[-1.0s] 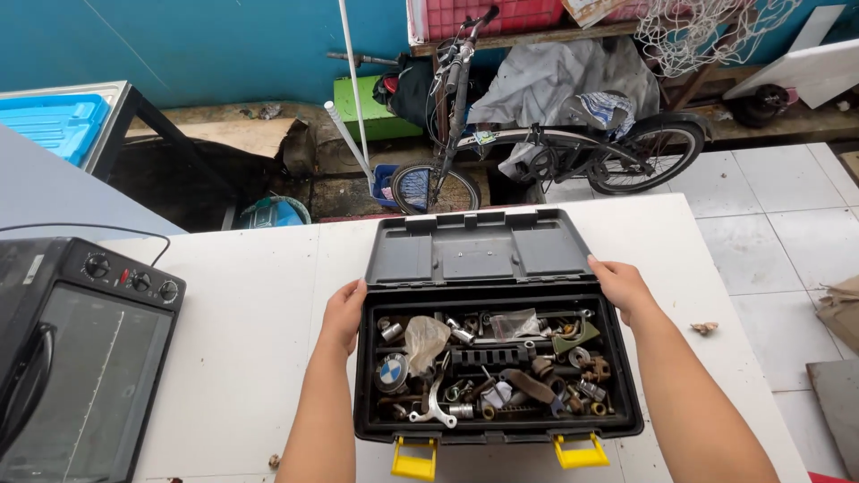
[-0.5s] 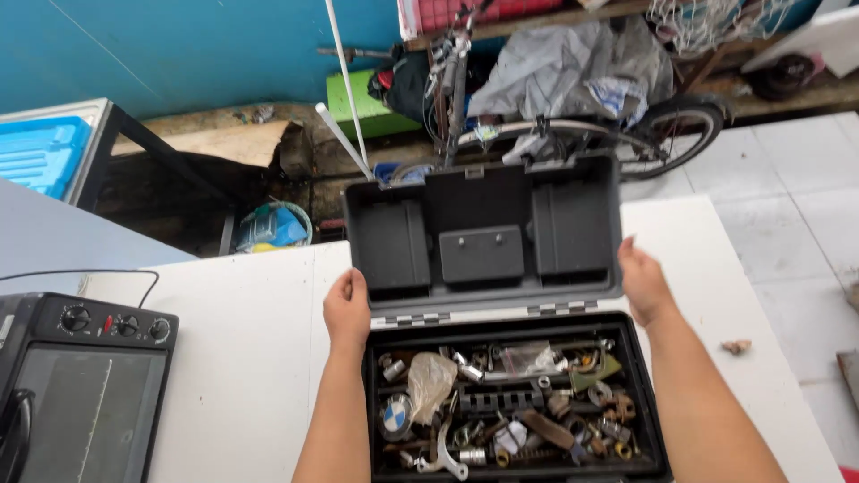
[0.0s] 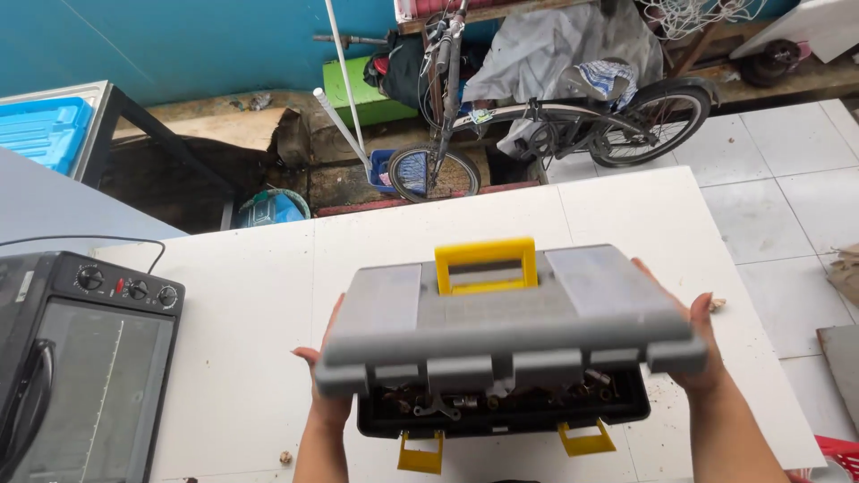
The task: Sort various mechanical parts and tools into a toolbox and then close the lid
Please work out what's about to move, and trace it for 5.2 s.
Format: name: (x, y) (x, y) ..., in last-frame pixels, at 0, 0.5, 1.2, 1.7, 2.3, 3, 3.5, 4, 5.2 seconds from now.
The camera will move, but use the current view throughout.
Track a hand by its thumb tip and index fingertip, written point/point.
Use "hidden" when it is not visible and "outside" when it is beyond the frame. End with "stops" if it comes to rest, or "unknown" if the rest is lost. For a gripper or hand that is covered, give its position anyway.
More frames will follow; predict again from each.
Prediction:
gray toolbox with yellow handle and latches: (502, 342) (492, 356) (493, 352) (492, 332) (489, 350) (491, 358) (490, 367) (484, 364) (480, 355)
left hand: (293, 345)/(325, 314) (366, 379)/(346, 344) (454, 432)/(434, 388) (416, 429)/(425, 436) (412, 432)/(421, 431) (428, 430)/(421, 426) (418, 425)/(372, 396) (415, 444)/(384, 403) (412, 421)/(381, 402)
right hand: (709, 292)/(631, 264) (652, 335)/(621, 297) (531, 429)/(551, 382) (581, 412)/(591, 409) (573, 414)/(590, 408) (571, 417)/(594, 410) (574, 419)/(623, 376) (558, 436)/(599, 381) (561, 404)/(591, 374)

